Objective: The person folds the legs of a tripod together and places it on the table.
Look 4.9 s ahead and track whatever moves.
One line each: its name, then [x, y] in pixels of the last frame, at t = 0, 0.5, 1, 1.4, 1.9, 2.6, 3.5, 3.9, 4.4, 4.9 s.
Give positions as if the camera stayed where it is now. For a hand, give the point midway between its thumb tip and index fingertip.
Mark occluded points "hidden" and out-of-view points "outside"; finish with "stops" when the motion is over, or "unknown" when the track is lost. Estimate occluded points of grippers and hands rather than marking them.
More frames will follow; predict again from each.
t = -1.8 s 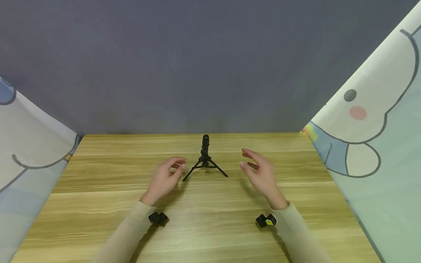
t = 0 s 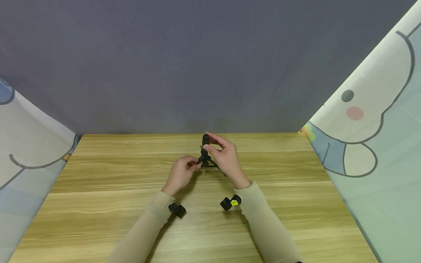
right hand: [203, 140] [204, 140] [202, 139] [203, 139] [202, 139] [207, 139] [214, 155] [209, 162] stops

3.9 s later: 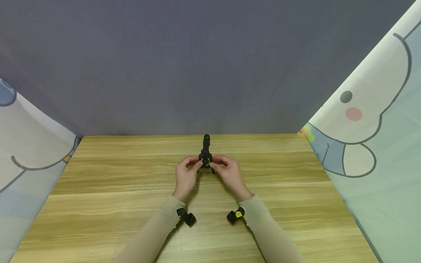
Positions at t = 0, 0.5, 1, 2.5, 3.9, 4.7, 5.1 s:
left hand: [200, 161] [202, 163] [203, 163] [203, 165] [202, 166] [202, 167] [202, 172]
right hand: [209, 163] [209, 165] [210, 163] [218, 167] [212, 168] [212, 169] [216, 161]

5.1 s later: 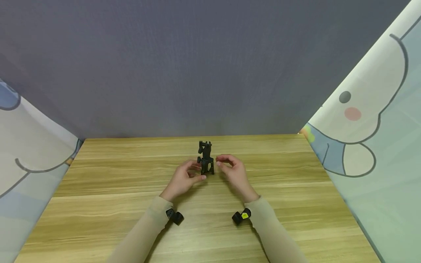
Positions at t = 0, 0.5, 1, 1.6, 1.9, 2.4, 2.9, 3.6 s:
left hand: [203, 173] [203, 177] [203, 177] [202, 177] [201, 177] [198, 173] [194, 168] [190, 163]
right hand: [216, 162] [214, 150] [208, 145] [206, 145] [207, 144] [225, 140] [235, 147] [233, 157]

